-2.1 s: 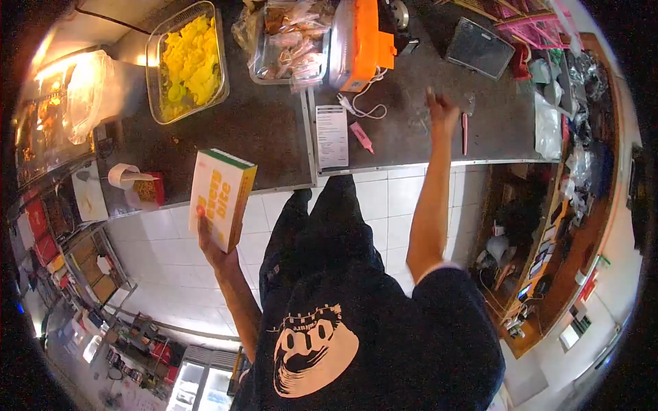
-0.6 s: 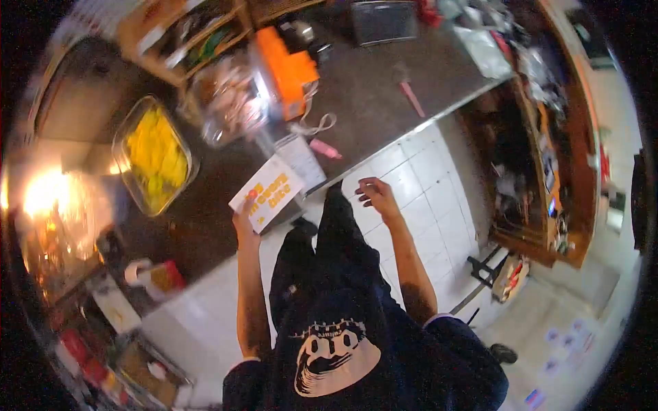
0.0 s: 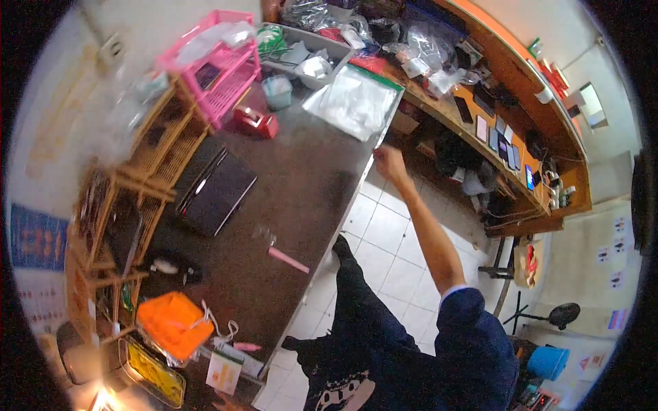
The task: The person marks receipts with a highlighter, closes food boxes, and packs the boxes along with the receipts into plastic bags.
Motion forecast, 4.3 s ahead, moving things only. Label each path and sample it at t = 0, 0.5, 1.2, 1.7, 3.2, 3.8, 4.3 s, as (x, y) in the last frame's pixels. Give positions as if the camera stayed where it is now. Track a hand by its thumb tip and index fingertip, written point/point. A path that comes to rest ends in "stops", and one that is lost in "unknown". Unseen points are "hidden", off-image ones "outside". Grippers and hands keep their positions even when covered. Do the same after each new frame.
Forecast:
clear plastic bag: (350, 105) (353, 88) (447, 80) (416, 87) (300, 304) (291, 314) (290, 371)
left hand: (222, 380)/(219, 387) (305, 266)/(297, 265) (370, 117)/(366, 111) (356, 158)/(346, 151) (284, 309)/(287, 313) (269, 340)/(272, 336) (291, 364)/(274, 366)
right hand: (376, 155)/(374, 153) (359, 102)/(359, 99) (449, 107)/(444, 102) (424, 38)/(418, 46) (329, 250)/(326, 255) (310, 251)/(299, 244) (299, 330)/(269, 324)

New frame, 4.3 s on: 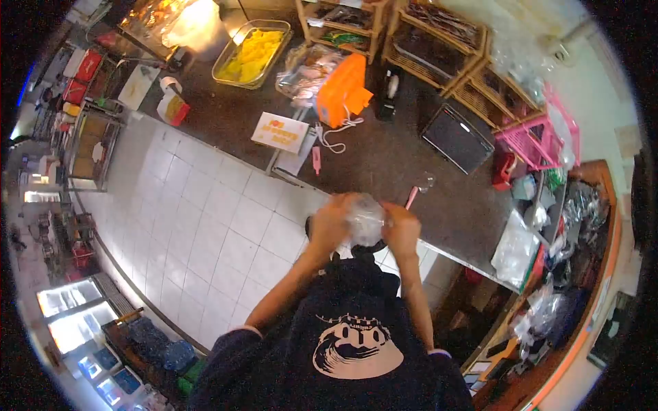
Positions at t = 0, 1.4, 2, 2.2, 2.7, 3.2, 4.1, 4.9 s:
white food box with yellow lettering: (280, 133) (443, 262) (394, 190) (389, 189) (369, 186) (382, 190) (385, 184) (385, 184)
clear plastic bag: (363, 219) (422, 170) (399, 192) (401, 179) (385, 162) (389, 161) (423, 178) (394, 171)
left hand: (355, 217)/(354, 200) (372, 191)/(377, 186) (358, 212)/(362, 211) (349, 187)/(359, 186) (349, 158)/(353, 146) (357, 167)/(361, 155) (394, 159)/(381, 150) (363, 159)/(352, 148)
right hand: (384, 224)/(394, 197) (443, 275)/(450, 220) (396, 207)/(389, 183) (384, 203)/(377, 176) (375, 195)/(372, 167) (379, 189)/(378, 173) (546, 211)/(547, 209) (568, 222)/(568, 220)

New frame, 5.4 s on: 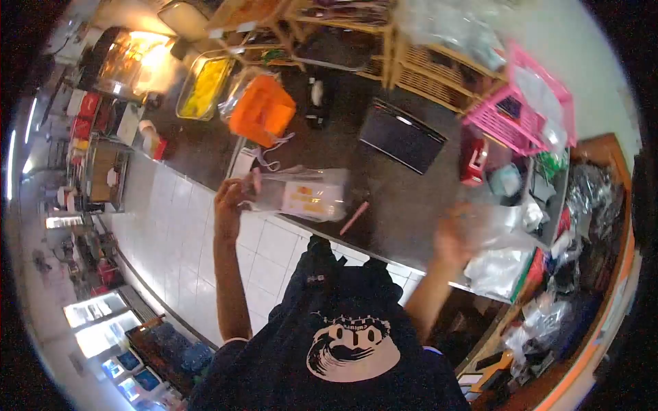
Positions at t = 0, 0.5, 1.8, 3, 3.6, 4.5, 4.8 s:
white food box with yellow lettering: (311, 199) (311, 199) (311, 199) (243, 215) (246, 240) (315, 191) (315, 189)
clear plastic bag: (298, 194) (250, 177) (274, 189) (214, 194) (236, 209) (314, 186) (316, 184)
small clear plastic packet: (488, 224) (285, 191) (257, 186) hidden hidden hidden hidden
thin white tie: hidden hidden hidden hidden hidden (521, 178) (533, 166)
left hand: (236, 184)/(243, 183) (248, 198)/(253, 193) (302, 201)/(299, 191) (204, 185)/(213, 187) (236, 195)/(237, 196) (325, 188)/(319, 174) (329, 188)/(324, 172)
right hand: (456, 226)/(455, 207) (285, 198)/(286, 190) (246, 231)/(252, 213) (224, 215)/(231, 169) (261, 204)/(247, 196) (518, 175)/(520, 179) (537, 172)/(538, 171)

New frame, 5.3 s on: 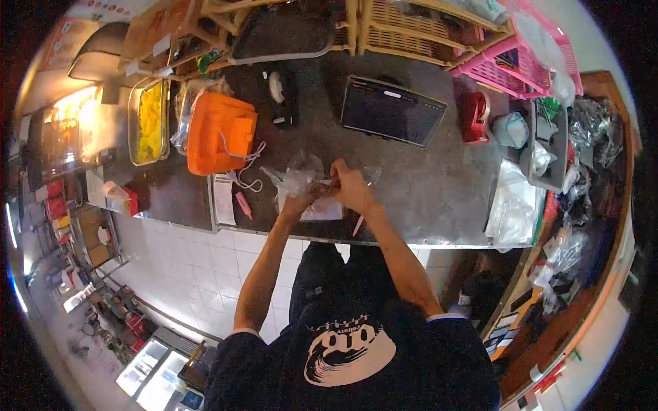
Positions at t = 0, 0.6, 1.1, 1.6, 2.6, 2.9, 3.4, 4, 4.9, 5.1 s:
clear plastic bag: (306, 187) (303, 192) (310, 208) (300, 203) (298, 204) (298, 205) (296, 206) (295, 206) (298, 212) (298, 212)
thin white tie: (324, 182) (349, 200) (327, 207) (306, 213) (311, 203) (311, 203) (309, 201) (307, 199) hidden hidden
left hand: (321, 186)/(321, 182) (317, 188)/(316, 186) (304, 205)/(303, 196) (296, 204)/(302, 201) (300, 207)/(302, 200) (297, 202)/(302, 200) (300, 211)/(304, 198) (304, 214)/(303, 202) (270, 125)/(291, 125) (300, 129)/(301, 130)
right hand: (330, 186)/(336, 172) (363, 209)/(363, 203) (308, 219)/(313, 207) (314, 216)/(315, 208) (321, 203)/(328, 196) (320, 203)/(325, 196) (313, 204)/(314, 190) (319, 197)/(316, 194) (284, 193)/(293, 186) (284, 183)/(287, 181)

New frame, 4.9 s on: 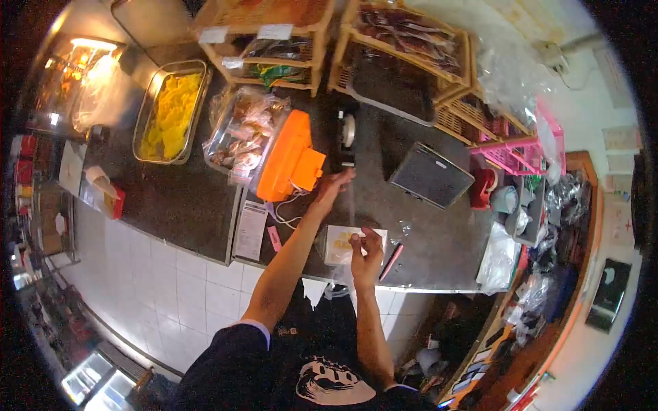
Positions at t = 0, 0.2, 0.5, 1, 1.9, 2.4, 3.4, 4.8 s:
white food box with yellow lettering: (354, 246) (354, 246) (354, 246) (354, 246) (354, 246) (354, 246) (342, 241) (509, 298)
clear plastic bag: (351, 257) (351, 257) (351, 257) (351, 257) (351, 257) (351, 257) (337, 252) (512, 297)
printed paper receipt: (251, 229) (251, 229) (251, 229) (251, 229) (243, 229) (315, 286) (372, 251) (510, 310)
strip of clear tape: (350, 200) (352, 195) (346, 230) (231, 212) (229, 206) (282, 298) hidden hidden
left hand: (341, 166)/(351, 171) (353, 176)/(349, 176) (332, 213)/(332, 216) (210, 213)/(212, 210) (220, 200)/(216, 199) (272, 299)/(266, 297) (338, 236)/(316, 229) (434, 292)/(433, 290)
right hand: (353, 237)/(362, 231) (351, 227)/(354, 225) (359, 246)/(364, 251) (241, 227)/(249, 233) (253, 210)/(267, 214) (335, 309)/(350, 311) (396, 241)/(396, 235) (511, 312)/(510, 310)

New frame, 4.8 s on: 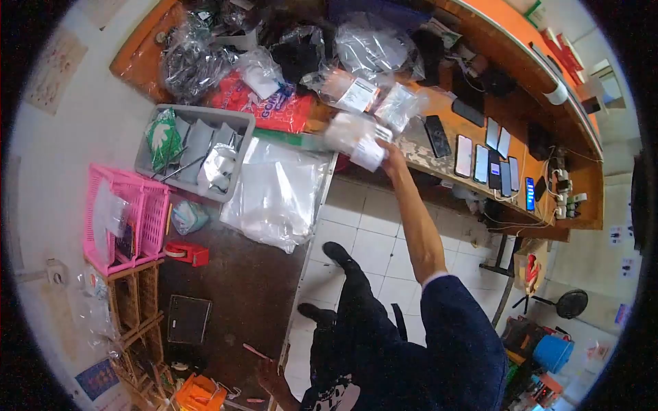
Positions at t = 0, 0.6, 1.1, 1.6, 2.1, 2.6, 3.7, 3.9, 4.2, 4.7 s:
pink highlighter: (255, 401) (255, 401) (255, 401) (255, 401) (255, 401) (255, 401) (253, 400) (251, 408) outside outside
left hand: (254, 371)/(259, 361) (343, 404)/(346, 400) outside/(374, 407) outside outside outside outside stops
right hand: (378, 141)/(376, 138) (337, 254)/(334, 252) outside outside outside outside (255, 407)/(249, 404) outside outside outside

